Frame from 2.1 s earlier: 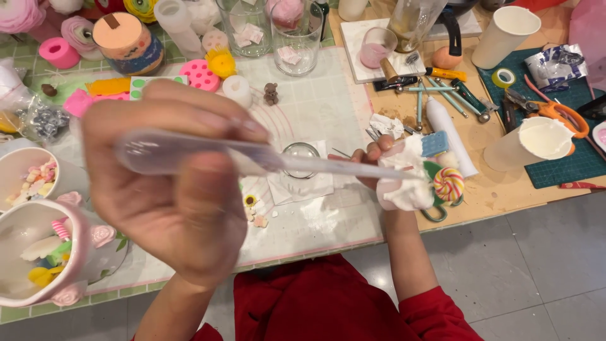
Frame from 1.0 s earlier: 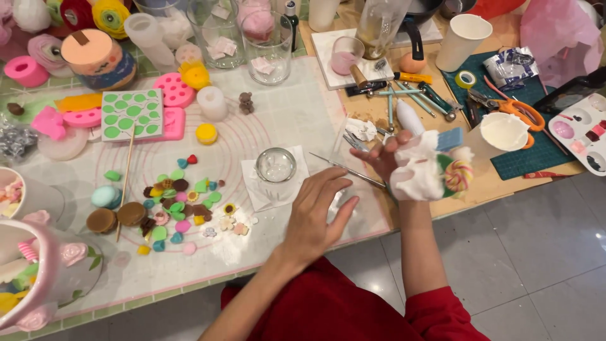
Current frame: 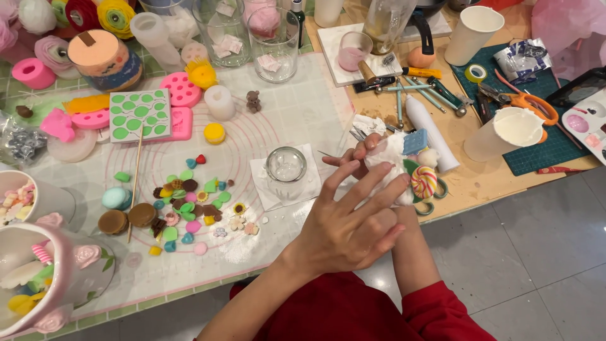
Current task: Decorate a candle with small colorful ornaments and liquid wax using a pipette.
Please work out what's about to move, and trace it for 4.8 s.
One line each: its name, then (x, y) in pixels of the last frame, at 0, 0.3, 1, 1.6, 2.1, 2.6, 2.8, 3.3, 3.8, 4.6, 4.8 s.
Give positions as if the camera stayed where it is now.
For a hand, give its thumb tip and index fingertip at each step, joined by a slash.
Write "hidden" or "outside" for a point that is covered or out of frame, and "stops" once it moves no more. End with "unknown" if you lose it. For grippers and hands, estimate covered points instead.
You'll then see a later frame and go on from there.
decorated cream-topped candle: (400, 169) (400, 179) (393, 179) (387, 178) (374, 164) (350, 153) (334, 152) (312, 161) stops
left hand: (400, 222)/(384, 215) (386, 217)/(373, 207) (384, 209)/(374, 198) (372, 208)/(362, 195) (354, 215)/(336, 211) (321, 189)/(307, 189) (293, 179)/(281, 180) (267, 156)/(257, 150) (287, 150)/(283, 142) (284, 153)/(285, 145) (280, 150)/(279, 143)
right hand: (391, 143)/(377, 150) (386, 152)/(373, 157) (395, 152)/(362, 161) (382, 150)/(357, 158) (378, 145)/(348, 142) (339, 189)/(329, 135) (322, 186)/(328, 142) (294, 186)/(316, 150) (288, 183)/(317, 148) stops

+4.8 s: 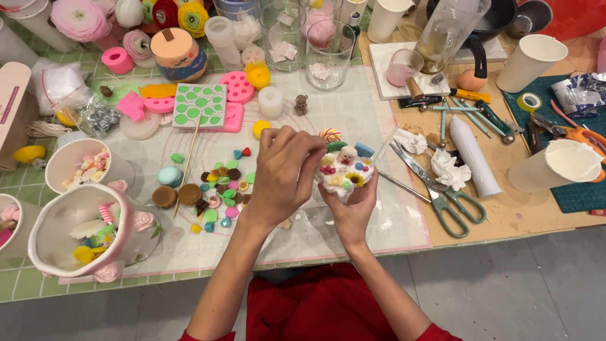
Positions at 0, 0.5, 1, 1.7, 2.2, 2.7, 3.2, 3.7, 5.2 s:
decorated cream-topped candle: (346, 169) (345, 169) (346, 168) (343, 168) (343, 169) (334, 163) (330, 159) (326, 162) (321, 168)
left hand: (323, 152)/(324, 145) (319, 155)/(323, 145) (322, 159)/(327, 147) (314, 157)/(321, 150) (306, 155)/(312, 148) (305, 149)/(305, 146) (297, 150)/(299, 142) (330, 196)/(297, 143) (336, 194)/(315, 147)
right hand: (320, 186)/(353, 158) (319, 186)/(352, 157) (320, 187)/(353, 157) (319, 187)/(353, 157) (318, 187)/(351, 158) (312, 183)/(339, 154) (311, 182)/(335, 152) (305, 187)/(337, 155) (349, 153)/(345, 146)

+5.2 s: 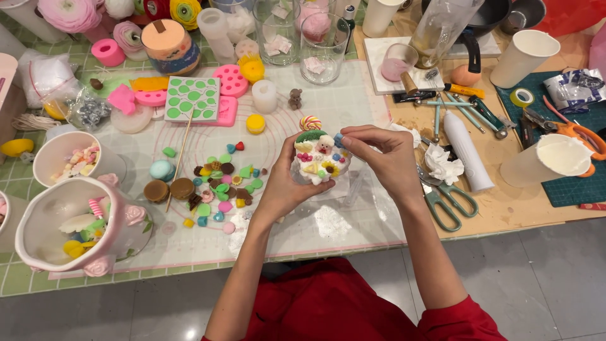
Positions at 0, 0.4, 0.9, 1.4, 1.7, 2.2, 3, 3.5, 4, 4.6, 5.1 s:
decorated cream-topped candle: (319, 157) (318, 158) (319, 158) (294, 160) (296, 177) (287, 120) (292, 137) (294, 135) (294, 132) (290, 124) (290, 125)
clear plastic pipette: (376, 146) (376, 146) (376, 146) (376, 146) (376, 146) outside outside outside outside outside outside
left hand: (334, 184)/(313, 136) (333, 183)/(313, 137) (335, 184)/(313, 136) (307, 187)/(295, 138) (299, 214)/(314, 139) (289, 163)/(310, 92) (293, 174)/(311, 110) (294, 172)/(311, 109) (296, 169)/(311, 106) (293, 161)/(307, 99) (293, 162)/(307, 100)
right hand: (347, 142)/(343, 136) (345, 143)/(342, 137) (349, 140)/(344, 134) (366, 183)/(358, 167) (364, 205)/(352, 190) outside outside outside outside outside outside

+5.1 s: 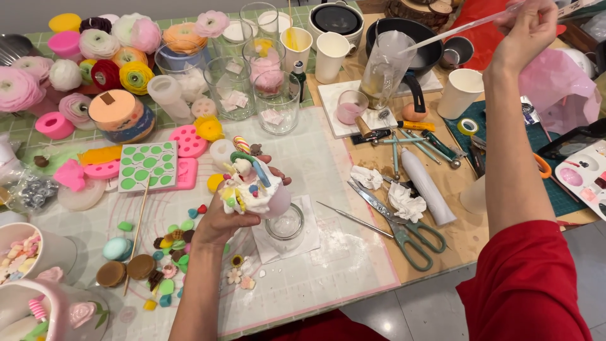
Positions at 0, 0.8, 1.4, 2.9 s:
decorated cream-topped candle: (253, 187) (252, 186) (250, 185) (263, 172)
clear plastic pipette: (464, 27) (412, 41) (409, 47) (482, 43)
left hand: (259, 225)/(267, 159) (257, 223)/(264, 158) (257, 223)/(262, 156) (261, 205)/(261, 156)
right hand: outside/(527, 6) (424, 13)/(425, 20) (419, 22)/(421, 29) (551, 28)/(534, 38)

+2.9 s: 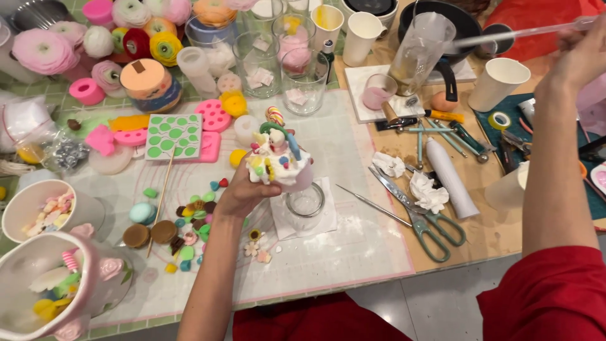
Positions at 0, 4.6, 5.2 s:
decorated cream-topped candle: (279, 159) (280, 165) (281, 175)
clear plastic pipette: (521, 33) (457, 112) (456, 133)
left hand: (276, 194)/(277, 142) (279, 201)/(275, 150) (295, 200)/(276, 160)
right hand: (603, 20)/(581, 31) (583, 96)/(555, 99) (539, 122)/(516, 123)

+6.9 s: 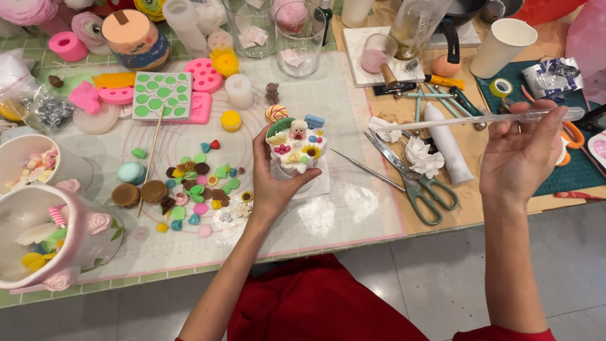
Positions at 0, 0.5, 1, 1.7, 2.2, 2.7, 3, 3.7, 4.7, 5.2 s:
clear plastic pipette: (483, 118) (485, 120) (501, 134) (393, 148) (386, 146) (396, 149) (395, 147) (422, 165) (421, 190) outside
green-handled scissors: (414, 181) (414, 181) (414, 181) (407, 178) (438, 176) (445, 167) (439, 169) (427, 168) (414, 151) (414, 151)
left hand: (319, 172)/(276, 125) (320, 175)/(272, 123) (338, 219)/(310, 192) (395, 154)/(389, 147) (379, 158)/(374, 154) (391, 155)/(387, 153) (392, 151)/(389, 151) (389, 161)/(395, 162) (403, 160)/(429, 171) (363, 184)/(392, 195)
right hand: (562, 118)/(535, 117) (564, 121)/(537, 116) (550, 135)/(531, 127) (428, 206)/(434, 178) (450, 203)/(436, 186) (480, 187)/(441, 188) (446, 188)/(439, 195) (434, 196)/(444, 189) (419, 163)/(394, 167) outside

